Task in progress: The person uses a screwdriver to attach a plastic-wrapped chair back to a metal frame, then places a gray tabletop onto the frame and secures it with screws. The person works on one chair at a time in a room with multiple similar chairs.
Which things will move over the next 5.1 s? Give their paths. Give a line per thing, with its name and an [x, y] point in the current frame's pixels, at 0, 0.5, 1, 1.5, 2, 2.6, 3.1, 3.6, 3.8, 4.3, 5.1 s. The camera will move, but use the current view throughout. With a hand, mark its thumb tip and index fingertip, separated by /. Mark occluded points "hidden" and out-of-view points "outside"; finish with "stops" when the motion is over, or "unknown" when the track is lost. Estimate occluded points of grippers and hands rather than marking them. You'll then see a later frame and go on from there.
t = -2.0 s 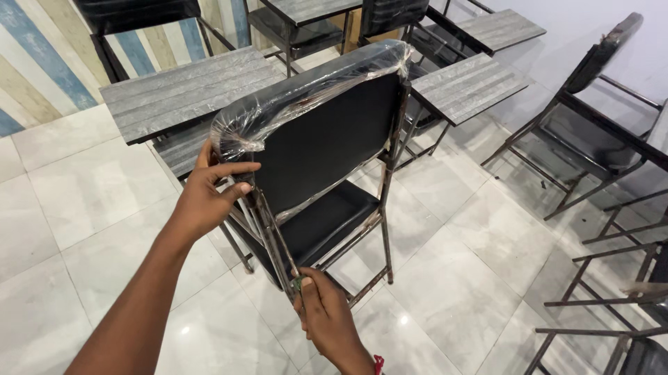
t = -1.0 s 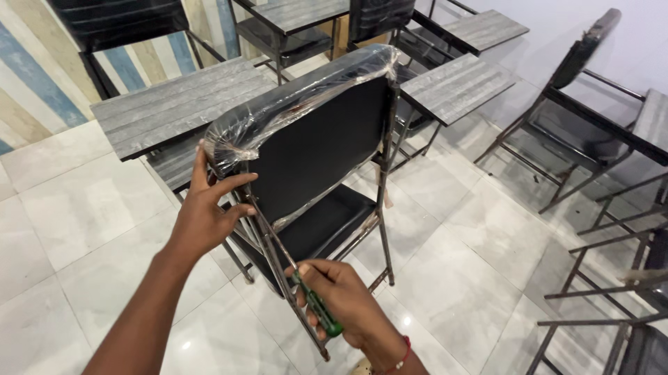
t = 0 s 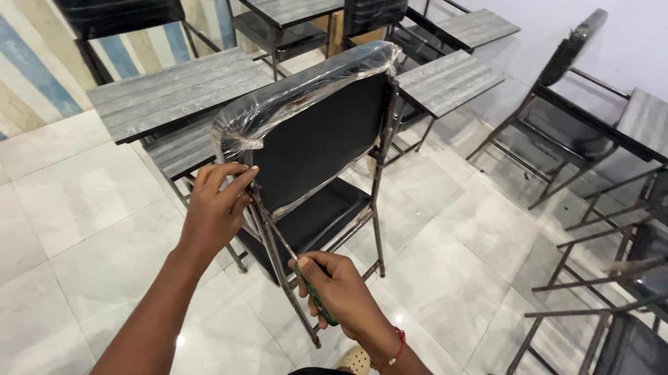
green-handled screwdriver: [294, 258] [294, 258] [300, 243] [291, 239] [299, 231] [286, 234] [297, 225] [289, 229] [287, 243] [288, 242] [283, 227]
left hand: [248, 199]/[257, 171] [254, 195]/[257, 171] [256, 195]/[260, 183] [249, 184]/[248, 179] [246, 187]/[245, 179] [245, 183]/[238, 179] [247, 179]/[239, 175] [244, 173]/[237, 178] [251, 175]/[235, 163] [235, 180]/[232, 156] [234, 180]/[240, 166]
right hand: [301, 259]/[288, 270] [298, 258]/[286, 267] [307, 244]/[298, 263] [303, 258]/[296, 238] [318, 257]/[308, 226] [308, 241]/[292, 235] [314, 254]/[310, 227] [304, 237]/[284, 237] [298, 255]/[284, 254] [302, 250]/[280, 251] [304, 231]/[276, 228]

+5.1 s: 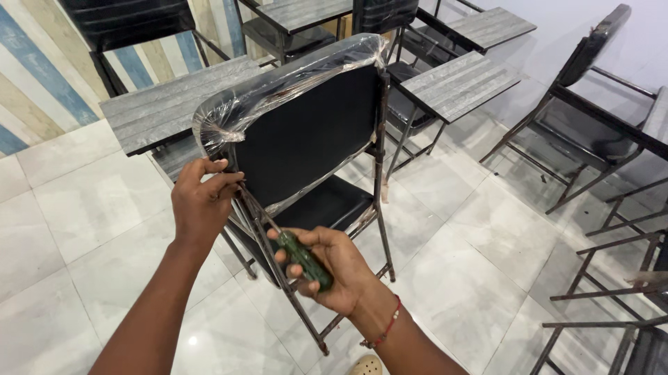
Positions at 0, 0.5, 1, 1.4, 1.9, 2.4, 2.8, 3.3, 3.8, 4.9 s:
green-handled screwdriver: [282, 234] [285, 233] [286, 234] [291, 232] [290, 231] [290, 229] [280, 234] [290, 236] [281, 239] [295, 223]
left hand: [236, 185]/[241, 171] [237, 183]/[240, 172] [243, 181]/[241, 175] [244, 178]/[240, 176] [245, 178]/[238, 176] [245, 179]/[247, 169] [243, 178]/[246, 170] [244, 179]/[245, 171] [242, 177]/[242, 170] [259, 204]/[243, 207]
right hand: [303, 239]/[275, 235] [300, 235]/[283, 223] [296, 244]/[287, 219] [307, 230]/[277, 236] [290, 243]/[294, 227] [300, 244]/[296, 218] [304, 236]/[280, 245] [292, 250]/[293, 224] [300, 247]/[264, 256] [300, 230]/[302, 204]

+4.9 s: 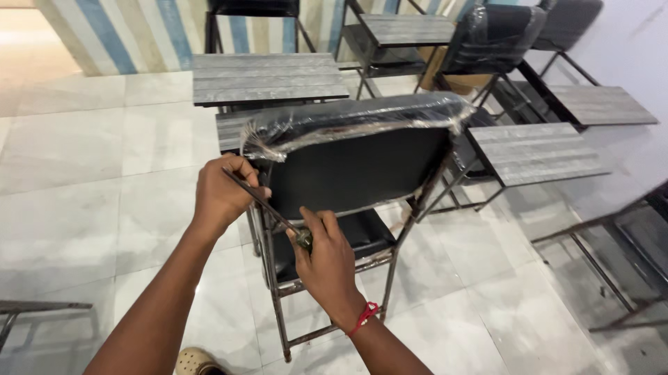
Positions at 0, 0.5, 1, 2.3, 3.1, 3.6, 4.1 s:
green-handled screwdriver: [287, 224] [273, 200] [263, 199] [277, 213] [292, 206] [319, 240] [404, 298]
black chair with plastic-wrapped back and gray tabletop: [334, 206] [334, 206] [334, 206] [310, 190] [315, 194] [323, 206] [368, 234]
left hand: [267, 193]/[250, 190] [250, 199]/[235, 191] [256, 141]/[244, 119] [282, 156]/[283, 133] [257, 208]/[261, 155] [305, 243]/[291, 192] [394, 291]/[359, 241]
right hand: [289, 232]/[301, 208] [273, 204]/[281, 186] [247, 199]/[261, 200] [255, 210]/[272, 211] [264, 216]/[276, 218] [299, 232]/[333, 216] [395, 289]/[398, 278]

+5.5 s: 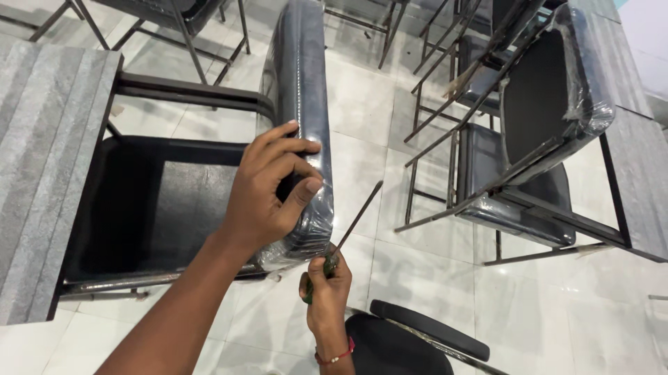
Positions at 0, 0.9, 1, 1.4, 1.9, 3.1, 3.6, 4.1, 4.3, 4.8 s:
green-handled screwdriver: [336, 250] [358, 217] [383, 203] [416, 104] [382, 24] [185, 190] [241, 205] [264, 215] [274, 230] [285, 230]
black chair with plastic-wrapped back and gray tabletop: [209, 193] [215, 184] [217, 177] [247, 137] [252, 99] [246, 123] [267, 139] [265, 145] [280, 136] [298, 129]
left hand: [326, 185]/[313, 181] [164, 217]/[127, 176] [154, 239]/[122, 196] [195, 202]/[165, 168] [227, 173]/[190, 151] [142, 220]/[111, 242] [227, 268]/[189, 302] [281, 302]/[256, 315] [237, 241]/[225, 257] [201, 187]/[154, 165]
right hand: [317, 254]/[310, 247] [321, 226]/[369, 206] [339, 212]/[383, 190] [383, 124]/[410, 99] [372, 40]/outside [205, 200]/[192, 174] [263, 215]/[248, 200] [280, 233]/[270, 213] [289, 244]/[284, 213] [297, 247]/[300, 218]

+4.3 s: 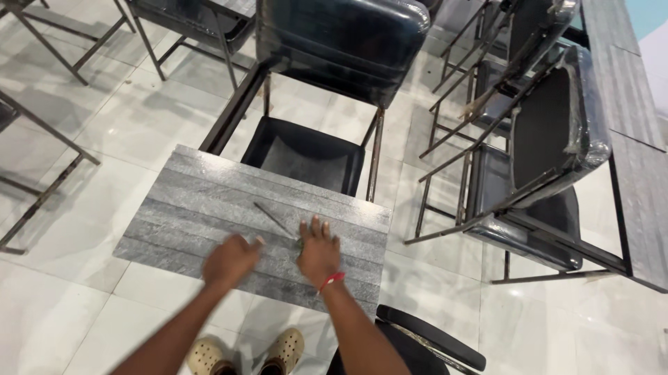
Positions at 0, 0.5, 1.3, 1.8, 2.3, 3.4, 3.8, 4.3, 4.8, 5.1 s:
green-handled screwdriver: [293, 236] [303, 238] [313, 237] [310, 255] [322, 293] [410, 184] [418, 140] [423, 115] [412, 113] [380, 110]
black chair with plastic-wrapped back and gray tabletop: [306, 151] [317, 148] [299, 148] [258, 166] [260, 172] [270, 142] [279, 128] [279, 122] stops
left hand: [260, 244]/[247, 258] [230, 192]/[191, 170] [186, 190]/[175, 208] [156, 256]/[147, 250] [197, 258]/[164, 239] [289, 188]/[272, 193] [315, 161]/[296, 168] [331, 145]/[313, 154] [334, 149]/[316, 156] [341, 150]/[321, 159]
right hand: [306, 251]/[303, 222] [313, 254]/[317, 228] [311, 254]/[317, 230] [315, 275]/[313, 252] [315, 303]/[334, 283] [401, 198]/[411, 185] [412, 155]/[419, 142] [415, 128]/[426, 119] [417, 125]/[418, 119] [383, 126]/[384, 111]

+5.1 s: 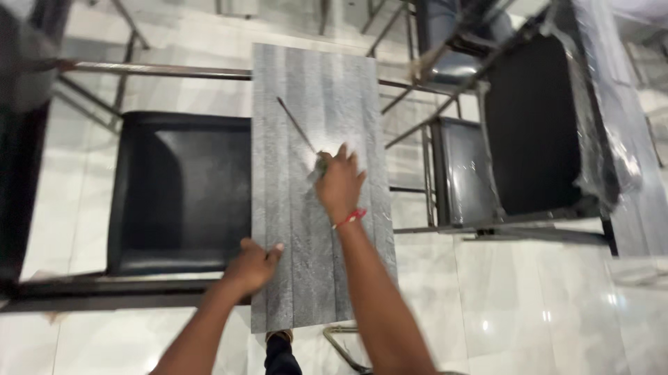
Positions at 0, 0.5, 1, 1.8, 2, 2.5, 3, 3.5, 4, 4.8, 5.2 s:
green-handled screwdriver: [315, 152] [143, 189] [81, 200] [70, 194] [83, 198] [100, 200] [105, 197] [91, 201] outside outside outside
black chair with plastic-wrapped back and gray tabletop: [186, 193] [176, 202] [176, 202] [176, 202] [176, 202] [176, 202] [176, 202] [176, 202] [176, 202] [125, 212] [138, 207]
left hand: [279, 238]/[255, 247] [148, 188]/[134, 186] [87, 222]/[75, 203] [79, 216]/[66, 195] [90, 223]/[74, 200] [98, 219]/[92, 202] [105, 220]/[98, 202] [90, 234]/[61, 202] outside outside outside
right hand: [326, 175]/[322, 151] [151, 194]/[141, 189] [111, 214]/[114, 182] [75, 204]/[72, 171] [90, 231]/[78, 190] [221, 200]/[253, 185] [206, 205]/[231, 185] [87, 202]/[78, 201] outside outside outside

